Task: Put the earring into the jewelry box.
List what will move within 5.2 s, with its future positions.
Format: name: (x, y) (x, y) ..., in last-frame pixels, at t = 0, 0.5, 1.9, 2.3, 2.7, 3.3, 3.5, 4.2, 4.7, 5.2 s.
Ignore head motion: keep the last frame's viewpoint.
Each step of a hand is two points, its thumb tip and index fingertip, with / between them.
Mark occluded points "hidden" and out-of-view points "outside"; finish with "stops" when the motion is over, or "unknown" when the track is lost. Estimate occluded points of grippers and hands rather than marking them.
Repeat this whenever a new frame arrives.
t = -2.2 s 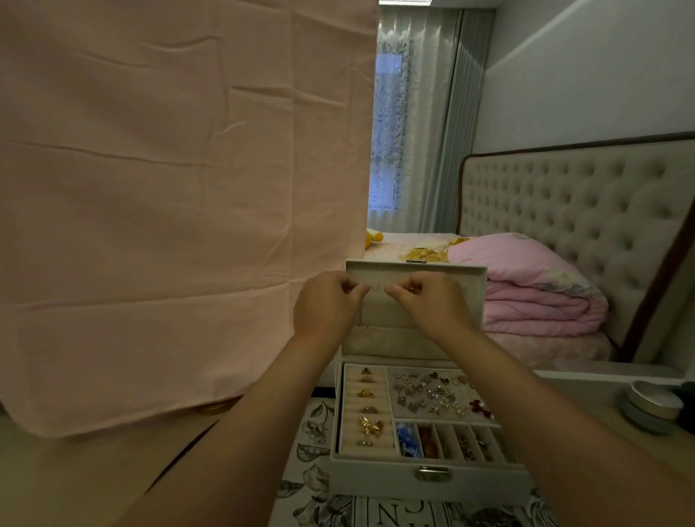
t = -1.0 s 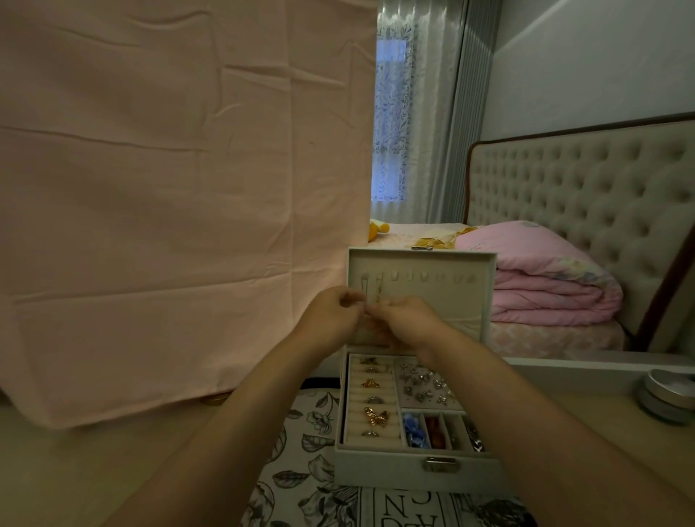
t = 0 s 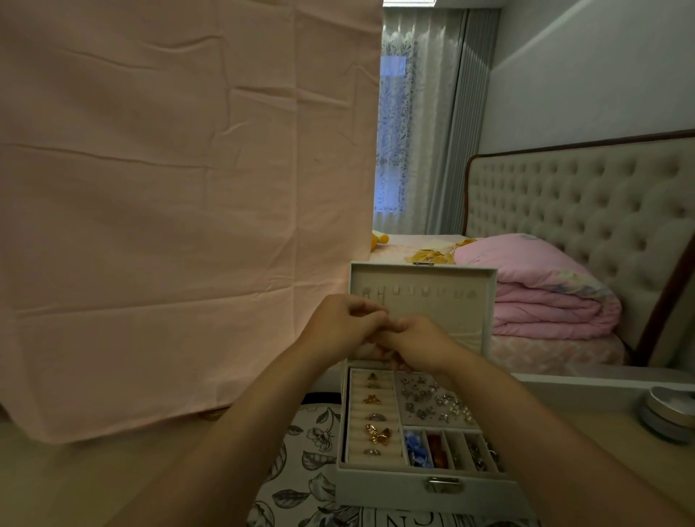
thin silver necklace: hidden hidden hidden outside outside outside outside (379, 384) (426, 293) (405, 286)
left hand: (386, 314)/(389, 310) (380, 348)/(378, 322) (227, 514)/(246, 507) outside outside outside outside (350, 365)/(331, 412) (427, 259)/(427, 272) (398, 281)/(395, 292)
right hand: (371, 331)/(368, 342) (392, 290)/(388, 302) outside outside outside (308, 506)/(277, 516) outside (423, 390)/(408, 411) (448, 304)/(425, 312) (414, 277)/(410, 283)

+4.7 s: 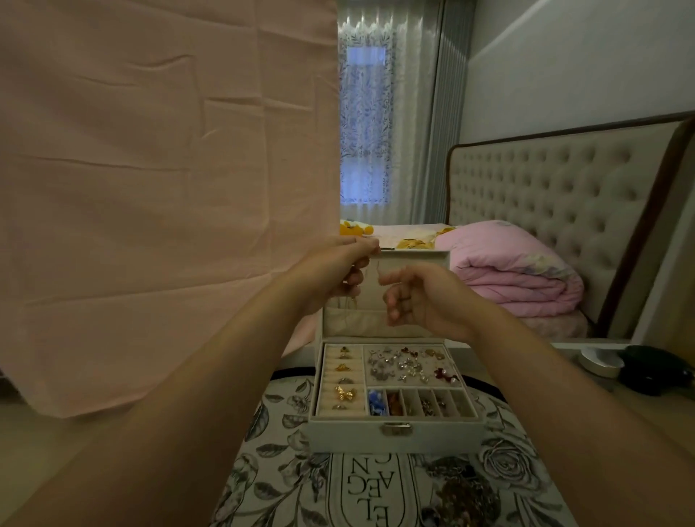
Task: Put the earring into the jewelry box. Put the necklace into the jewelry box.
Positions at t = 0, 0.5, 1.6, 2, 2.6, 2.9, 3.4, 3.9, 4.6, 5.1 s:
thin silver necklace: (378, 272) (368, 269) (363, 286) (372, 286) (385, 292) (366, 290) stops
left hand: (378, 242)/(378, 253) (362, 264)/(359, 274) (364, 293)/(371, 295) (383, 308)/(384, 300) (385, 289)/(386, 291) (356, 302)/(360, 295) (355, 324)/(356, 307) (364, 319)/(358, 303) (419, 431)/(420, 428) (439, 522)/(438, 505)
right hand: (398, 280)/(379, 288) (376, 260)/(373, 266) (351, 317)/(346, 317) (380, 288)/(376, 304) (372, 319)/(366, 319) (375, 302)/(377, 310) (365, 277)/(364, 284) (362, 320)/(358, 311) (427, 443)/(420, 447) (437, 503)/(427, 484)

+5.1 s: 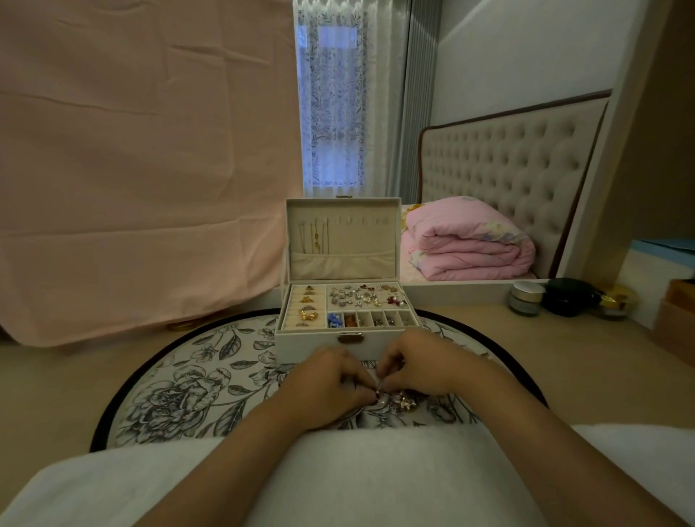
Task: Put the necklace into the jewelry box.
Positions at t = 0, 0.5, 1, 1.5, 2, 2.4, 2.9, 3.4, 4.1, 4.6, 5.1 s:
tangled bunch of chain necklaces: (400, 398) (388, 390) (366, 386) (387, 387) (385, 386) (367, 386) (368, 390) (369, 394) (370, 387) (346, 380) (354, 383)
left hand: (380, 393)/(381, 383) (333, 368)/(353, 359) (316, 389)/(329, 384) (329, 369)/(326, 370) (377, 384)/(386, 369) (369, 375)/(362, 360) (354, 387)/(368, 376) (357, 388)/(360, 383) (370, 359)/(376, 369) (336, 317)/(347, 336) (331, 337)/(341, 344)
right hand: (381, 385)/(374, 375) (401, 389)/(376, 365) (412, 371)/(390, 358) (398, 397)/(412, 376) (401, 391)/(391, 369) (376, 383)/(374, 376) (380, 381)/(372, 379) (374, 391)/(368, 385) (363, 325)/(363, 328) (371, 357)/(362, 349) (385, 331)/(390, 347)

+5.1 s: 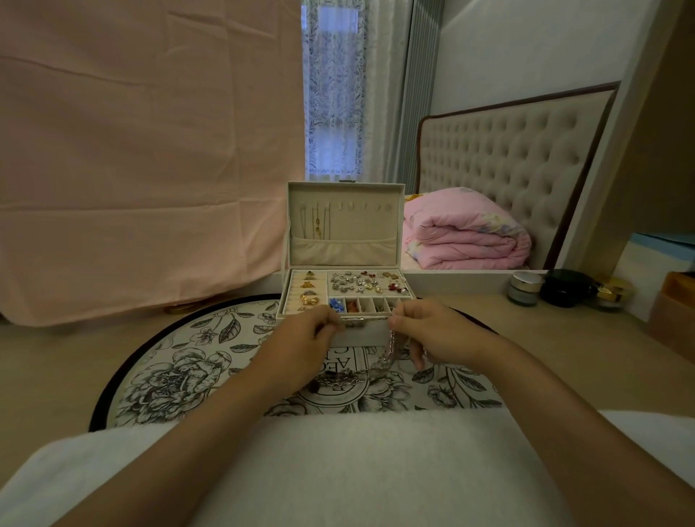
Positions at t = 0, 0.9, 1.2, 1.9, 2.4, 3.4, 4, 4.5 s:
tangled bunch of chain necklaces: (353, 369) (352, 371) (346, 371) (351, 366) (320, 352) (344, 353) (357, 371) (368, 366)
left hand: (334, 323)/(344, 329) (345, 333)/(345, 334) (333, 341)/(342, 333) (356, 358)/(370, 344) (321, 323)/(332, 333) (331, 319)/(340, 324) (302, 339)/(305, 345) (357, 371)/(364, 359)
right hand: (388, 318)/(393, 333) (378, 365)/(372, 362) (371, 370)/(370, 368) (401, 281)/(402, 293) (389, 295)/(417, 319) (363, 341)/(349, 334) (396, 312)/(391, 315) (393, 274)/(384, 283)

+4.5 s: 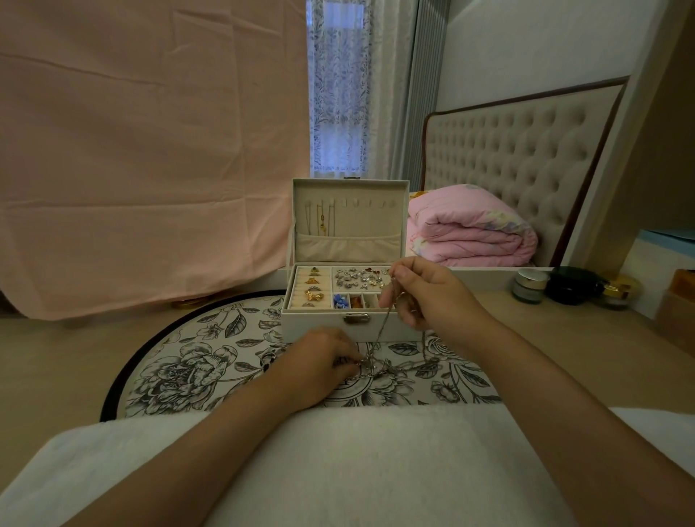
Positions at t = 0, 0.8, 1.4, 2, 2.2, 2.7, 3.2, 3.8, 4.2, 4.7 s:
tangled bunch of chain necklaces: (371, 361) (362, 364) (353, 360) (359, 337) (354, 354) (354, 356) (351, 358) (353, 345) (346, 345) (351, 350)
left hand: (360, 366)/(367, 354) (337, 360)/(314, 375) (349, 330)/(353, 339) (357, 328)/(352, 339) (346, 354)/(335, 365) (364, 336)/(371, 337) (362, 334)/(371, 337) (359, 322)/(358, 321) (350, 305)/(349, 314) (357, 315)/(357, 318)
right hand: (397, 270)/(388, 279) (415, 360)/(421, 358) (383, 344)/(386, 354) (391, 306)/(388, 317) (388, 313)/(386, 323) (389, 300)/(387, 307) (375, 335)/(365, 337) (373, 319)/(370, 325) (372, 317)/(369, 323) (366, 336)/(356, 332)

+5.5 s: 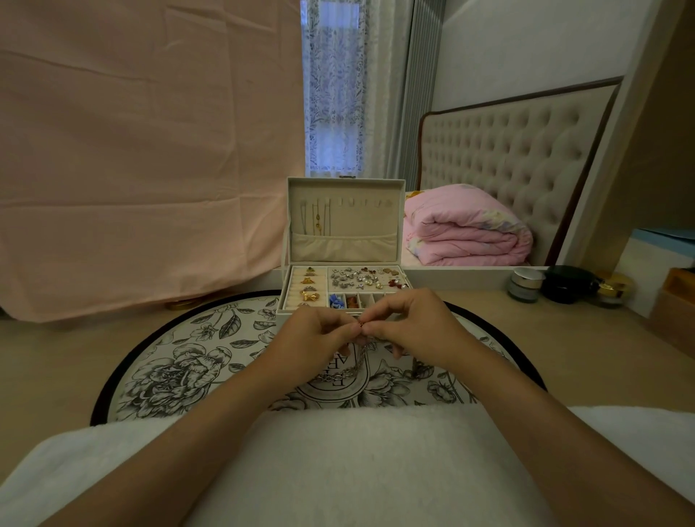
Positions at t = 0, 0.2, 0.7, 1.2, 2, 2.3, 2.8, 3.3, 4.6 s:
tangled bunch of chain necklaces: (347, 356) (351, 355) (353, 349) (358, 341) (352, 350) (351, 348) (357, 353) (349, 358) (340, 357)
left hand: (360, 324)/(369, 334) (360, 330)/(360, 344) (347, 327)/(347, 349) (359, 330)/(377, 341) (357, 325)/(367, 340) (353, 321)/(366, 339) (356, 316)/(361, 316) (360, 330)/(360, 331) (346, 318)/(353, 336)
right hand: (363, 328)/(360, 321) (363, 329)/(361, 331) (367, 320)/(367, 334) (374, 297)/(373, 318) (369, 319)/(364, 309) (365, 326)/(359, 321) (365, 321)/(365, 327) (362, 329)/(360, 333) (378, 305)/(371, 323)

